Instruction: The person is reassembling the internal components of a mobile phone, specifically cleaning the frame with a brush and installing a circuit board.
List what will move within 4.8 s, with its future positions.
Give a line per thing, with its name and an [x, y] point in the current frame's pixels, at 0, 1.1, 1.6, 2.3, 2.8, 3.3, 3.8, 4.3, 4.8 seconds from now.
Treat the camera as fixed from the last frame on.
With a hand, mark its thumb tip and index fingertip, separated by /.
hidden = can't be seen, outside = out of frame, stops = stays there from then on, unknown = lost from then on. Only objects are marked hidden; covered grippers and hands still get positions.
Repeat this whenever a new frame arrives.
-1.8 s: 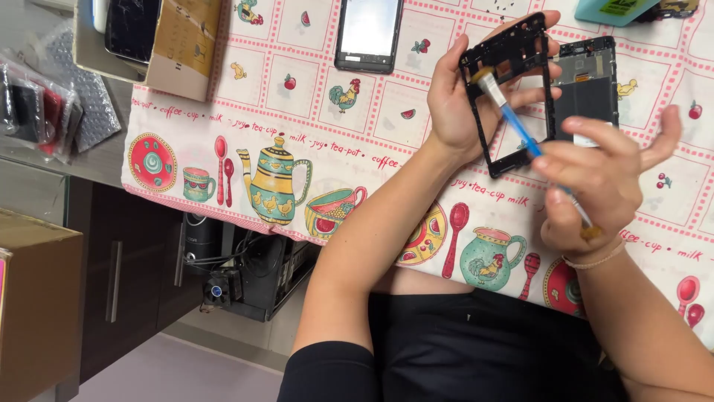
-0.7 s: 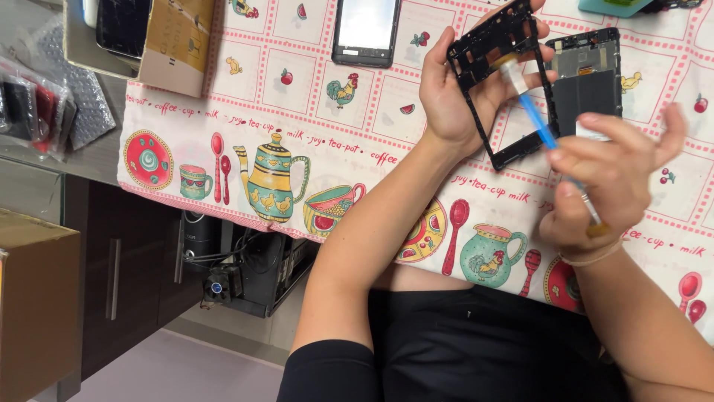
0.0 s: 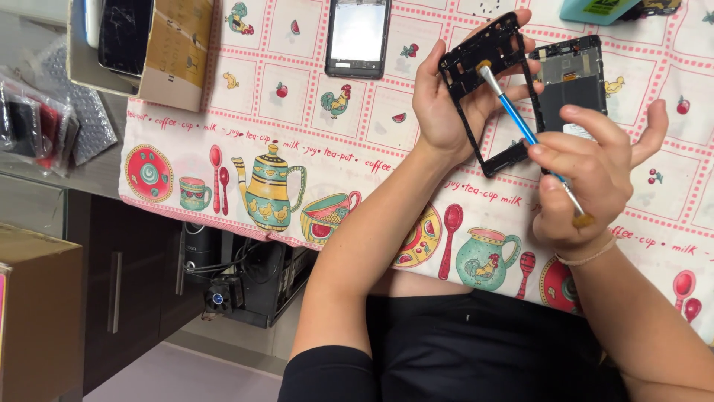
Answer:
black plastic phone midframe: [493, 94] [483, 86] [477, 86] [468, 82] [448, 72] [475, 88] [485, 92] [470, 81] [447, 68]
blue double-ended brush: [532, 142] [546, 126] [536, 127] [538, 142] [554, 162] [537, 152] [502, 152] [517, 176] [539, 183]
left hand: [445, 42]/[518, 23] [430, 35]/[496, 14] [420, 28]/[486, 5] [408, 33]/[439, 11] [382, 29]/[448, 10] [419, 27]/[490, 21] [430, 24]/[514, 33] [408, 16]/[487, 20] [365, 23]/[433, 12]
right hand: [557, 176]/[532, 160] [566, 165]/[549, 144] [548, 157]/[537, 148] [557, 164]/[541, 163] [578, 175]/[556, 180] [556, 160]/[535, 164] [514, 162]/[503, 159] [540, 182]/[518, 182] [587, 201]/[545, 190]

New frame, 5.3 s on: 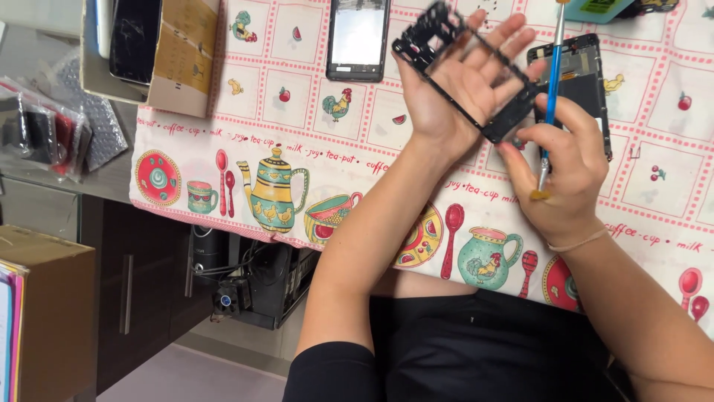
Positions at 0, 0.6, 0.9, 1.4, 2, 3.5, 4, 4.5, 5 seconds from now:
black plastic phone midframe: [467, 73] [476, 66] [476, 64] [428, 30] [440, 36] [443, 41] stops
blue double-ended brush: [551, 96] [544, 97] [560, 82] [543, 133] [546, 134] [522, 140] [549, 126] [542, 136] [531, 143]
left hand: [401, 36]/[486, 16] [404, 52]/[531, 18] [404, 62]/[517, 41] [371, 44]/[481, 8] [384, 34]/[491, 14] [383, 34]/[487, 14] [386, 33]/[490, 14] [385, 32]/[491, 14] [383, 37]/[485, 17]
right hand: [507, 138]/[526, 133] [500, 134]/[522, 129] [500, 130]/[535, 112] [559, 157]/[544, 124] [562, 160]/[542, 137] [541, 164]/[519, 140] [559, 151]/[534, 128] [571, 154]/[539, 139] [555, 165]/[527, 144]

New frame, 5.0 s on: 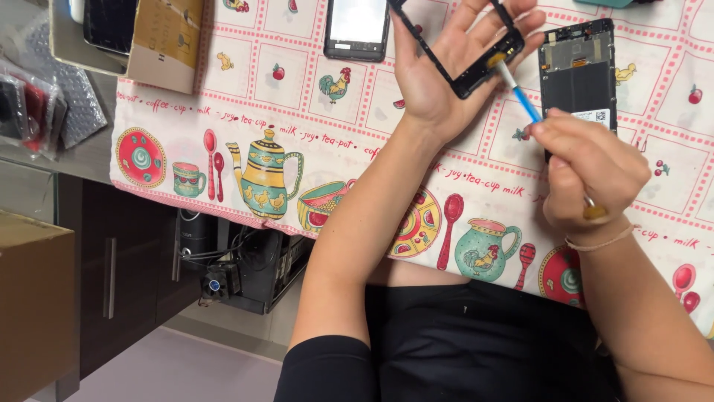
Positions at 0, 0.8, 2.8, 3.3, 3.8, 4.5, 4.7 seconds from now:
black plastic phone midframe: [455, 20] [457, 16] [465, 6] [483, 16] [488, 17] [479, 14] [486, 15]
blue double-ended brush: [543, 133] [533, 154] outside stops
long black-handled brush: hidden hidden hidden [658, 164] [680, 149] [655, 190] [584, 219]
left hand: [390, 10]/outside [393, 8]/outside [402, 6]/outside [424, 17]/[543, 8] [436, 12]/[551, 11] [426, 14]/[542, 8] [427, 18]/[546, 8]
right hand: [567, 157]/[538, 134] [558, 171]/[525, 158] outside [558, 114]/[569, 111] [597, 95]/[600, 88] [563, 114]/[554, 107] [519, 148]/[512, 137]

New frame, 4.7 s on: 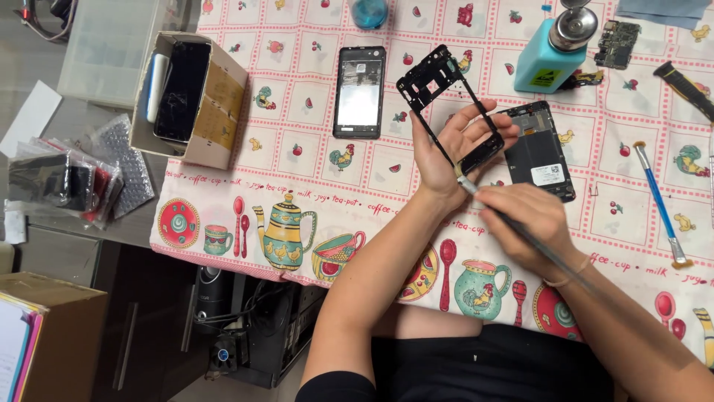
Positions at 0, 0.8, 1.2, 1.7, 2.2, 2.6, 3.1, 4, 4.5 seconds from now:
black plastic phone midframe: [451, 111] [444, 107] [451, 106] [452, 104] [453, 108] [457, 108] [451, 107] [446, 108] [432, 108]
long black-handled brush: [549, 255] [578, 232] [592, 228] [582, 231] [591, 225] [584, 210] [573, 233] [558, 237] [543, 232]
left hand: [408, 114]/[493, 104] [404, 110]/[487, 101] [417, 104]/[496, 104] [418, 105]/[499, 105] [414, 110]/[497, 107] [416, 109]/[498, 110] [416, 108]/[496, 113] [406, 113]/[489, 107] [389, 114]/[476, 105]
right hand: [488, 202]/[481, 194] [527, 175]/[519, 162] [531, 168]/[523, 157] [534, 168]/[522, 158] [532, 168]/[520, 153] [513, 175]/[499, 166] [513, 180]/[500, 169] [513, 182]/[504, 165] [500, 180]/[495, 170]

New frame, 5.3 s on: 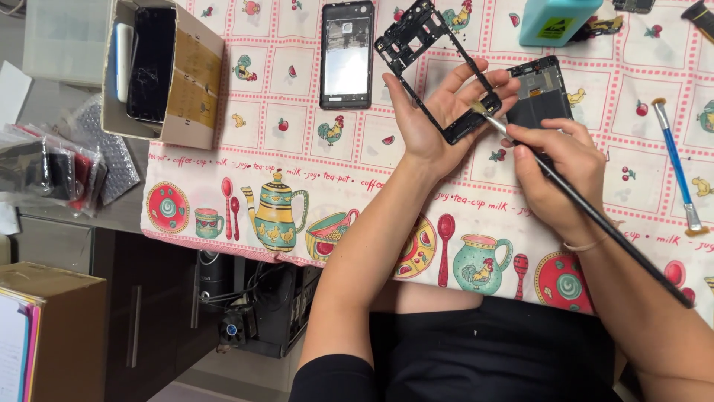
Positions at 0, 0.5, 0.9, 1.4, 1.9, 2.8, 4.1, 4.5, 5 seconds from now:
black plastic phone midframe: [438, 70] [436, 75] [451, 86] [491, 130] [489, 131] [487, 130] [480, 128] stops
long black-handled brush: [580, 203] [574, 213] [587, 213] [590, 208] [531, 214] [556, 181] [552, 204] [552, 207] [571, 189]
left hand: [383, 74]/[484, 68] [376, 87]/[474, 55] [401, 70]/[464, 34] [452, 81]/[518, 80] [427, 84]/[504, 58] [447, 81]/[505, 70] [438, 82]/[494, 73] [424, 74]/[489, 59] [429, 77]/[488, 59]
right hand: [523, 146]/[514, 129] [516, 152]/[510, 138] [524, 152]/[525, 149] [550, 170]/[538, 149] [498, 184]/[486, 160] [530, 145]/[527, 119] [506, 172]/[490, 151] [504, 175]/[490, 152] [537, 145]/[525, 121]

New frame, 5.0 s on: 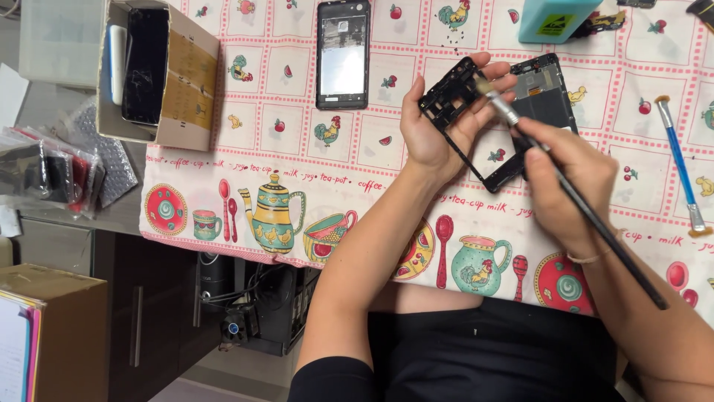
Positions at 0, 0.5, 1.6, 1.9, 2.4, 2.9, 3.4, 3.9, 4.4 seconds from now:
black plastic phone midframe: [477, 124] [476, 126] [476, 122] [479, 127] [476, 129] [484, 131] [493, 137] [496, 145] [502, 144]
long black-handled brush: [570, 192] [557, 204] [556, 201] [532, 218] [531, 191] [558, 186] [550, 202] [539, 214] [555, 209]
left hand: [425, 77]/[485, 58] [425, 82]/[481, 62] [423, 79]/[487, 51] [431, 81]/[499, 59] [432, 83]/[495, 63] [443, 83]/[502, 65] [457, 85]/[516, 69] [449, 86]/[529, 61] [454, 83]/[538, 67]
right hand: [535, 147]/[523, 122] [517, 159]/[501, 135] [521, 159]/[506, 140] [494, 188]/[481, 168] [500, 159]/[492, 137] [525, 148]/[522, 118] [519, 159]/[512, 137] [500, 170]/[501, 143] [530, 149]/[520, 127]

